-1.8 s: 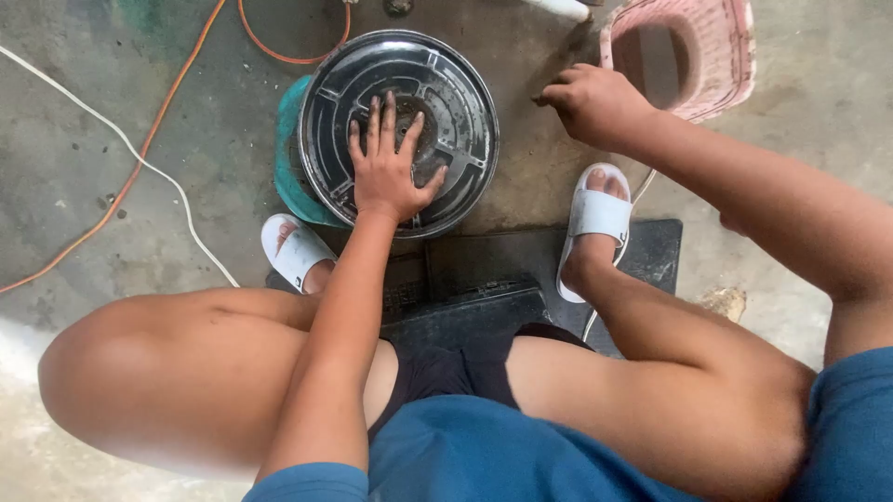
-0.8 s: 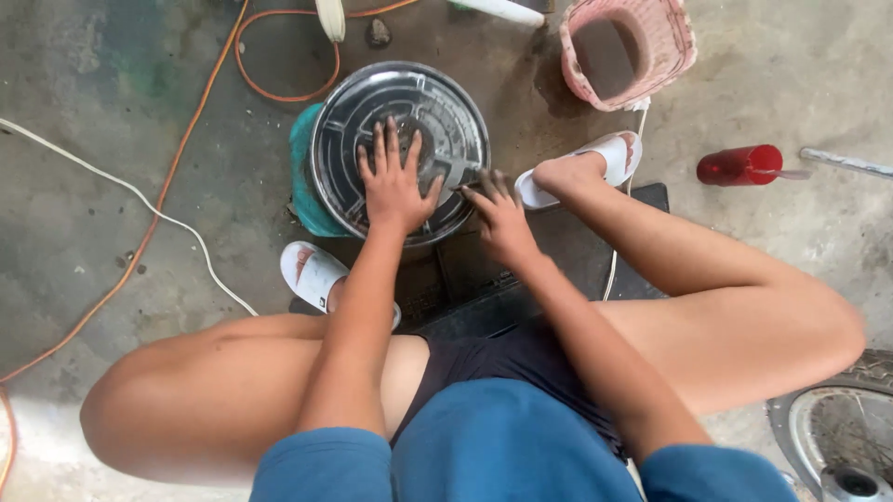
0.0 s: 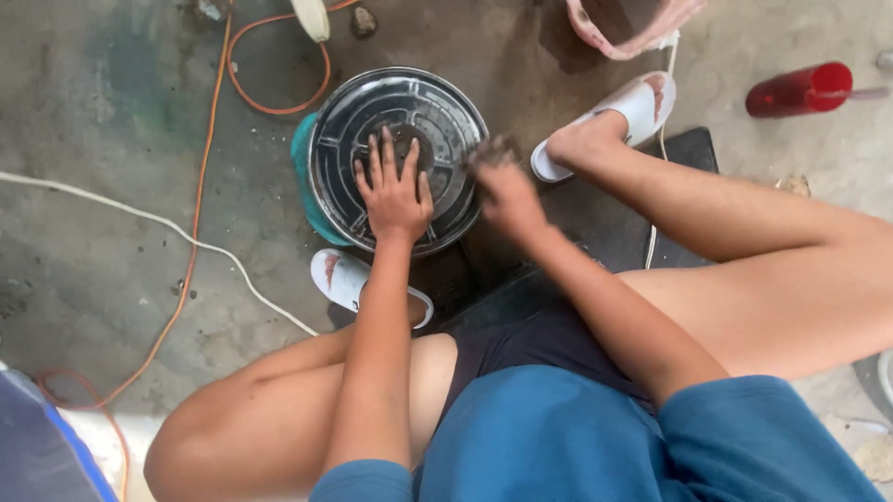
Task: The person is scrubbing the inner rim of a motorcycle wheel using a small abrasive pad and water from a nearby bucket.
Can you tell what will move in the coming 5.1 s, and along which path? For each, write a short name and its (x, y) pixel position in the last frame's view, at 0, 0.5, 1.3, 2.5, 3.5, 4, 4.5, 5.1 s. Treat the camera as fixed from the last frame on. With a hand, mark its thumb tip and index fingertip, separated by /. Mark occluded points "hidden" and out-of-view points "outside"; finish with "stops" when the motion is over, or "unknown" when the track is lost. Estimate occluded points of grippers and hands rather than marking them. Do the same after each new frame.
dark brown abrasive pad: (488, 152) (507, 146) (481, 145) (475, 148) (480, 170) (480, 165) stops
left hand: (423, 173)/(417, 141) (419, 176)/(410, 143) (402, 168)/(402, 137) (405, 163)/(402, 130) (410, 167)/(403, 136) stops
right hand: (484, 197)/(467, 161) (497, 169)/(483, 141) (474, 168)/(462, 152) (461, 169)/(446, 153) (475, 140)/(488, 140) (475, 145)/(494, 131) (481, 147)/(501, 142) (482, 144)/(498, 139)

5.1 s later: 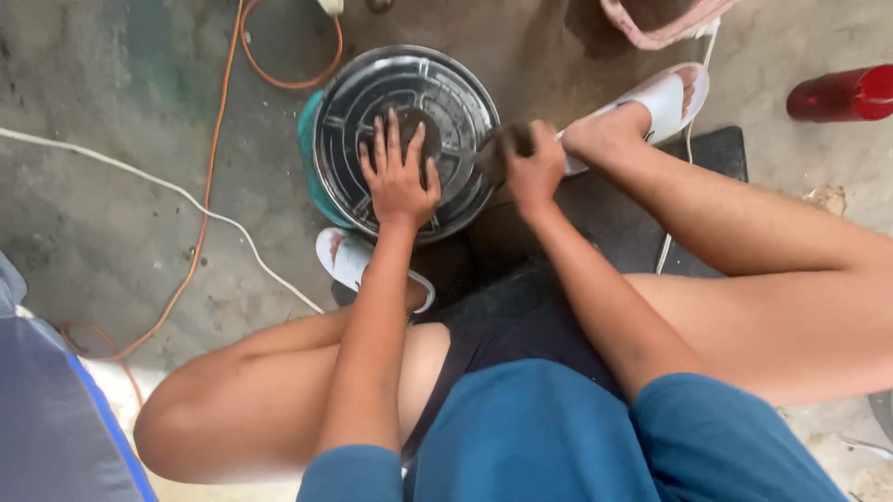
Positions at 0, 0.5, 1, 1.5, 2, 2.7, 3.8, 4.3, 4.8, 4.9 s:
right hand: (501, 139)/(518, 133) (496, 145)/(517, 137) (494, 143)/(511, 136) (503, 125)/(537, 117) (501, 131)/(535, 122) (487, 142)/(516, 106) (498, 132)/(520, 108) (501, 130)/(522, 114) (497, 141)/(517, 124) (497, 138)/(517, 124)

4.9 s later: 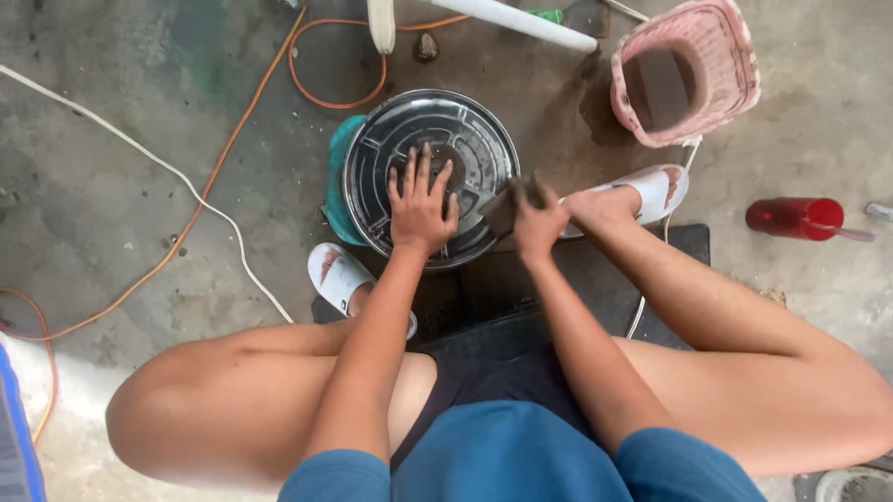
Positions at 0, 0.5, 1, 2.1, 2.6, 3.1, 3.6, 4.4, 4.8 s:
right hand: (514, 185)/(533, 177) (509, 177)/(529, 168) (513, 170)/(532, 166) (505, 170)/(530, 166) (505, 180)/(529, 175) (523, 166)/(541, 165) (517, 180)/(542, 178) (534, 179)/(549, 171) (542, 173)/(542, 169)

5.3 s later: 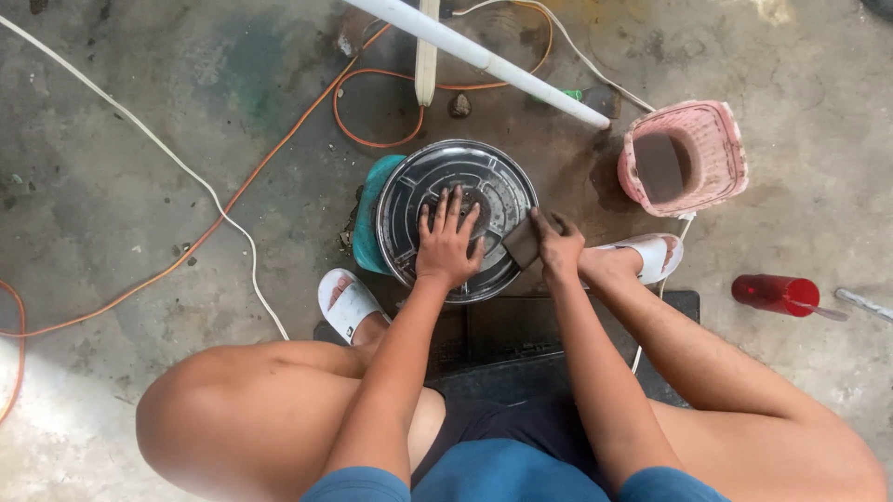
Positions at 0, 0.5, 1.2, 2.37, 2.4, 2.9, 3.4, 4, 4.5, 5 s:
dark brown abrasive pad: (523, 243) (525, 257) (526, 241) (522, 240) (522, 240) (522, 253) (526, 263) (524, 259) (527, 266) (525, 248)
right hand: (535, 211)/(554, 212) (541, 228)/(556, 230) (534, 206)/(552, 208) (538, 211)/(546, 217) (533, 208)/(548, 214) (532, 219)/(552, 230) (540, 232)/(553, 238) (536, 226)/(547, 236) (529, 232)/(547, 244) (529, 214)/(539, 223)

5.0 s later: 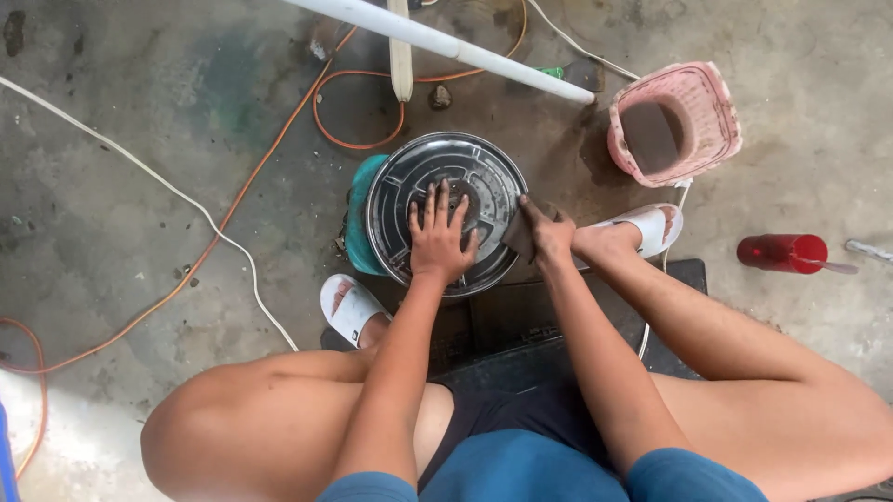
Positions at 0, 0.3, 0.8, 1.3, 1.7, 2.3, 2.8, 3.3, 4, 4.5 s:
dark brown abrasive pad: (520, 231) (519, 243) (521, 249) (520, 249) (519, 249) (518, 250) (519, 247) (520, 252) stops
right hand: (521, 197)/(533, 205) (549, 210)/(541, 216) (521, 215)/(536, 225) (522, 215)/(535, 226) (522, 215)/(534, 227) (523, 217)/(534, 226) (523, 214)/(536, 225) (524, 220)/(536, 231) stops

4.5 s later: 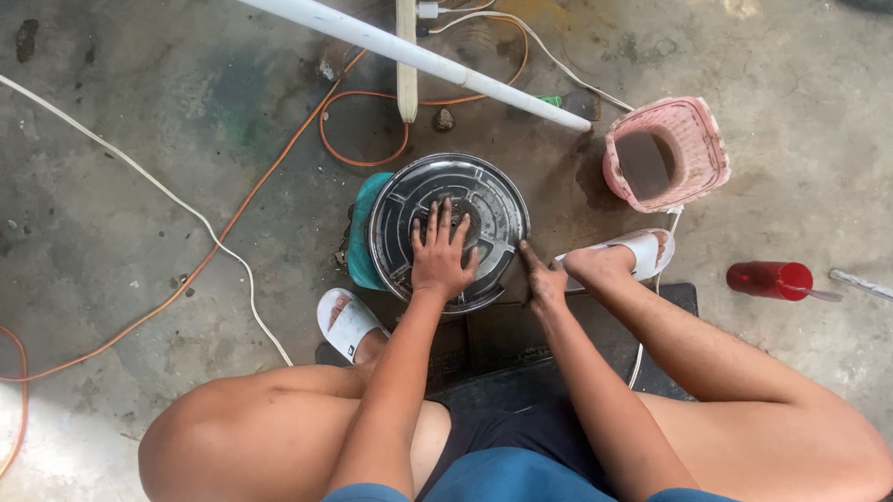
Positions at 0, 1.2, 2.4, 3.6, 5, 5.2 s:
dark brown abrasive pad: (518, 271) (521, 238) (520, 234) (518, 250) (519, 266) (521, 245)
right hand: (524, 240)/(532, 252) (521, 205)/(535, 217) (517, 197)/(533, 211) (523, 218)/(535, 233) (523, 239)/(534, 253) (537, 215)/(535, 229)

